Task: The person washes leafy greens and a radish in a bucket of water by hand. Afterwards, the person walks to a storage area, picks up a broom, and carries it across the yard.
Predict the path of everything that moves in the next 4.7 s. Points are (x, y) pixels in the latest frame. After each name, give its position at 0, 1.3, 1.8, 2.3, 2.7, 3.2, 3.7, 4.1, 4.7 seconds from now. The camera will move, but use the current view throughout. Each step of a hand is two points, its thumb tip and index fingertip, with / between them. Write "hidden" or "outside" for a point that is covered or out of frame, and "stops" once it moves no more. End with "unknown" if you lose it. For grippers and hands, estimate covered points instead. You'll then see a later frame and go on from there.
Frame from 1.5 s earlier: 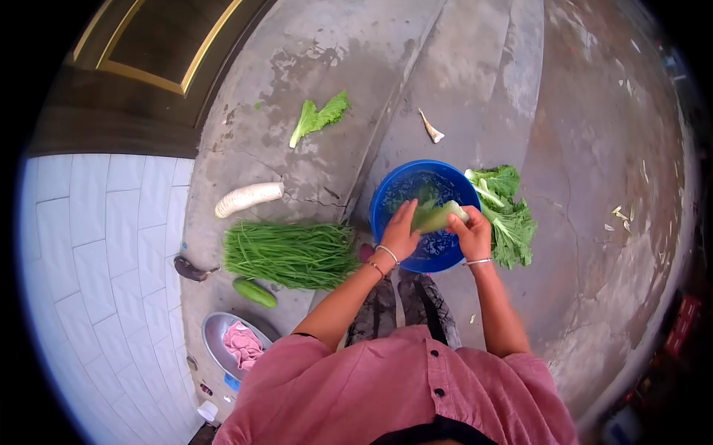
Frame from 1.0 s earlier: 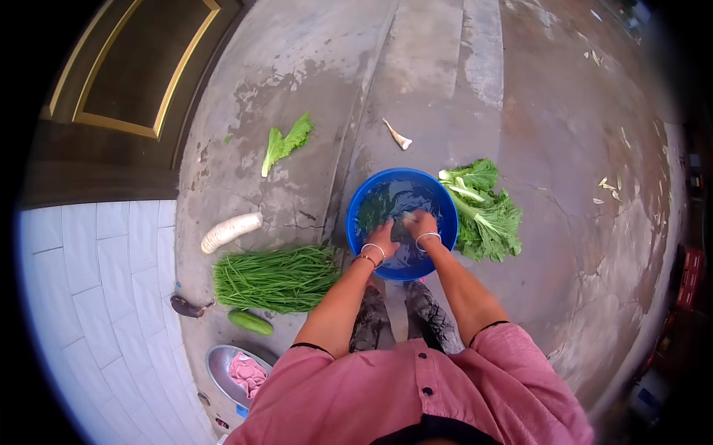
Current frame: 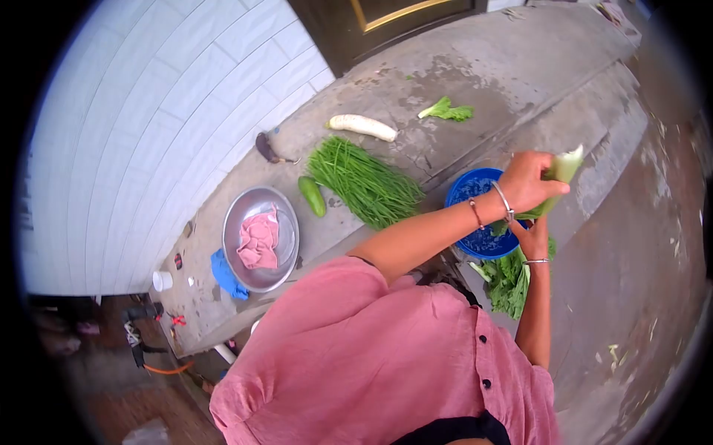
large green leaf with pale stalk: (546, 189) (544, 250) (512, 261) (512, 261) (512, 261) hidden hidden hidden hidden
small green leaf with pale stalk: (446, 110) (446, 110) (446, 110) (446, 110) (446, 110) (446, 110) (454, 114) (488, 165) (487, 205)
left hand: (563, 190)/(560, 181) (565, 238)/(563, 235) (521, 241)/(519, 238) (498, 231)/(499, 229) (489, 200)/(488, 198) (440, 128)/(432, 121) (441, 117)/(437, 108) (482, 178)/(482, 178) (478, 209)/(476, 216)
right hand: (511, 218)/(531, 195) (564, 300)/(576, 287) (520, 295)/(532, 278) (525, 274)/(536, 261) (532, 267)/(543, 253) (518, 207)/(531, 195) (517, 207)/(530, 193) (519, 209)/(530, 196) (483, 213)/(494, 210)

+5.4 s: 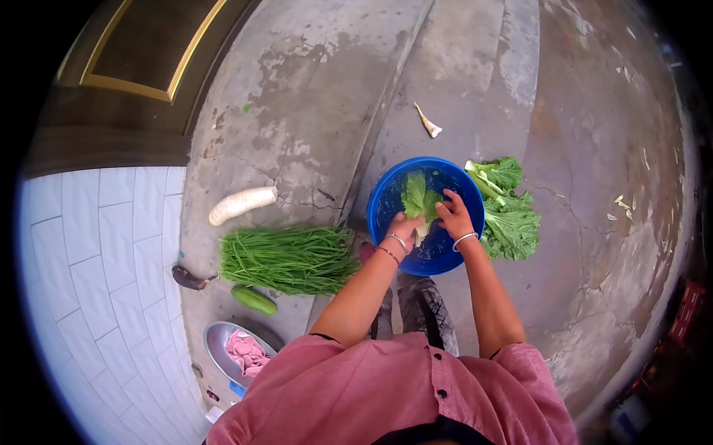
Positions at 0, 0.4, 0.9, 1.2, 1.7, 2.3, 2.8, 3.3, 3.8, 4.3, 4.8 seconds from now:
small green leaf with pale stalk: (420, 202) (414, 203) (425, 199) (423, 202) (414, 204) (417, 205) (419, 212) (435, 224) (439, 233) (469, 240) (499, 250)
left hand: (420, 214)/(420, 210) (411, 211)/(414, 213) (417, 210)/(418, 209) (415, 216)/(413, 218) (418, 218)/(418, 216) (414, 219)/(421, 221) (427, 216)/(440, 212) (435, 228)/(443, 221) (439, 239)/(447, 235) (451, 260)/(450, 235) (494, 260)/(491, 246)
right hand: (436, 207)/(439, 196) (415, 219)/(418, 206) (434, 209)/(426, 208) (425, 214)/(427, 209) (426, 215)/(430, 207) (427, 227)/(430, 215) (431, 232)/(430, 200) (446, 260)/(456, 233) (448, 264)/(445, 254) (485, 256)/(483, 248) (507, 270)/(512, 240)

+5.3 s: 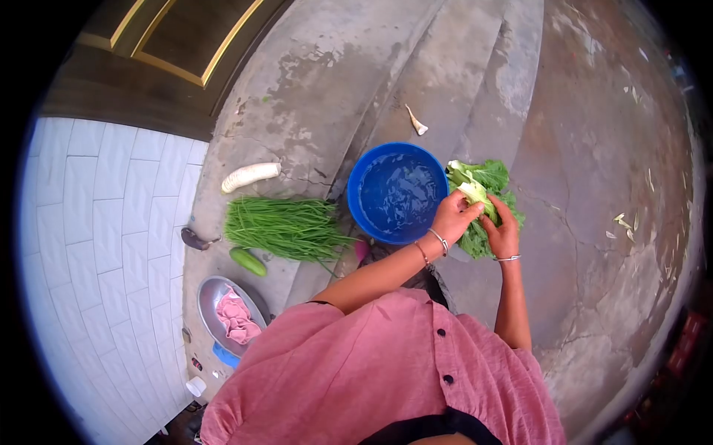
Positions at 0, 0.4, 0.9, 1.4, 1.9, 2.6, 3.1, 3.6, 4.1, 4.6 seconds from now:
small green leaf with pale stalk: (479, 199) (479, 194) (464, 180) hidden hidden hidden hidden hidden hidden hidden
white daikon radish: (250, 175) (250, 175) (250, 175) (250, 175) (250, 175) (250, 175) (250, 175) (249, 173) (328, 211) (385, 200)
left hand: (481, 205)/(478, 195) (442, 213)/(440, 204) (387, 197)/(382, 191) (389, 193)/(387, 195) (405, 186)/(404, 182) (393, 181)/(393, 177) (278, 156)/(277, 164) (254, 158)/(254, 173) (302, 232)/(321, 220) (377, 188)/(390, 191)
right hand: (483, 218)/(490, 196) (485, 210)/(491, 194) (465, 196)/(467, 184) (408, 176)/(410, 171) (387, 173)/(394, 169) (396, 178)/(395, 173) (397, 191)/(395, 185) (390, 197)/(388, 192) (410, 185)/(411, 182) (409, 176)/(403, 175)

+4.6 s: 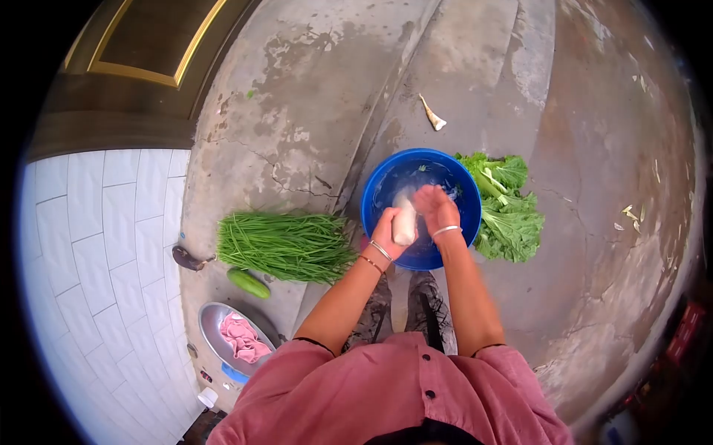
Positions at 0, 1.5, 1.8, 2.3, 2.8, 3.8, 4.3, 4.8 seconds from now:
white daikon radish: (405, 218) (405, 220) (407, 200) (406, 200) (407, 213) stops
left hand: (397, 207)/(412, 209) (395, 203)/(414, 209) (393, 195)/(409, 197) (392, 197)/(410, 198) (395, 191)/(412, 193) (398, 192)/(412, 197) stops
right hand: (435, 191)/(426, 187) (416, 176)/(430, 175) (397, 212)/(393, 200) (396, 216)/(393, 203) (406, 194)/(406, 191) (411, 207)/(412, 205) (411, 211)/(413, 209) (417, 207)/(419, 201)

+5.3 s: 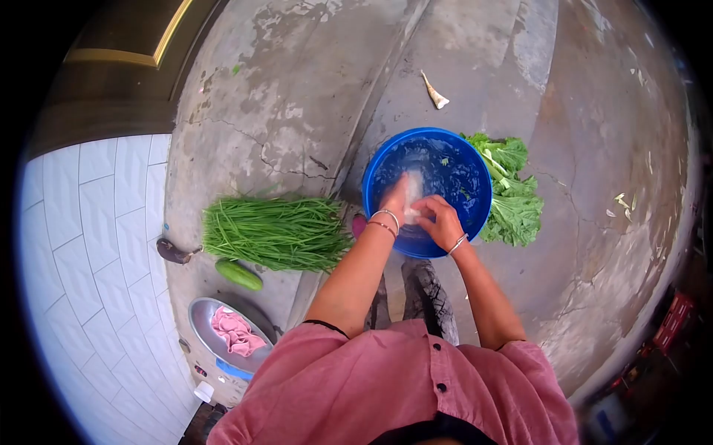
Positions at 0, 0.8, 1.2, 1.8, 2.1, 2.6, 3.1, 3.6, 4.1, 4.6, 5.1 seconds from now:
white daikon radish: (413, 195) (412, 196) (413, 199) (415, 196) (420, 183) (415, 204) (416, 201) (411, 194) (415, 195) (423, 195) (437, 217)
left hand: (403, 174)/(413, 181) (401, 174)/(413, 178) (402, 175)/(415, 181) (397, 181)/(420, 186) (399, 181)/(423, 184) (407, 204)/(432, 207) (408, 190)/(422, 194) (403, 186)/(419, 185) (410, 179)/(428, 179) (413, 186)/(427, 187) (432, 218)/(460, 229)
right hand: (418, 219)/(418, 208) (419, 216)/(423, 210) (444, 181)/(445, 178) (423, 167)/(419, 156) (407, 202)/(403, 186) (428, 153)/(430, 150) (416, 201)/(415, 186) (420, 165)/(412, 161) (429, 167)/(417, 164) (419, 199)/(412, 190) (456, 160)/(443, 169)

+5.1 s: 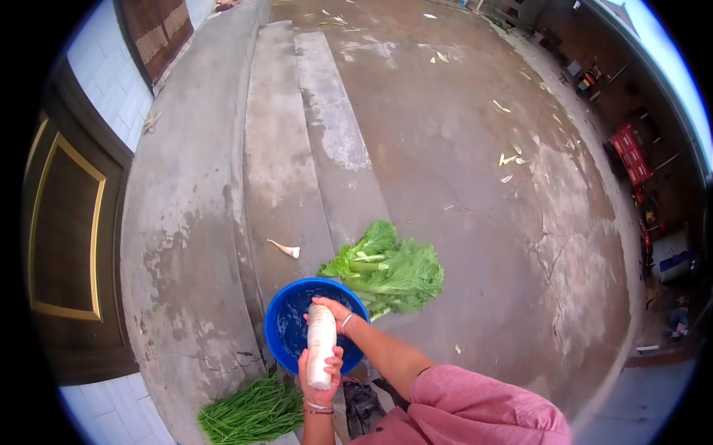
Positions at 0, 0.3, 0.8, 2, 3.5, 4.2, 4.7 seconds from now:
white daikon radish: (321, 344) (312, 350) (278, 324) (315, 356) (306, 349) (306, 357) (309, 357)
left hand: (307, 350)/(334, 342) (275, 352)/(299, 338) (319, 336)/(281, 323) (300, 348)/(316, 344) (292, 351)/(315, 343) (293, 363)/(317, 355) (297, 362)/(321, 354)
right hand: (311, 297)/(309, 308) (314, 307)/(309, 317) (315, 322)/(297, 335) (305, 344)/(300, 344) (313, 313)/(316, 325) (314, 311)/(317, 322) (306, 306)/(307, 308)

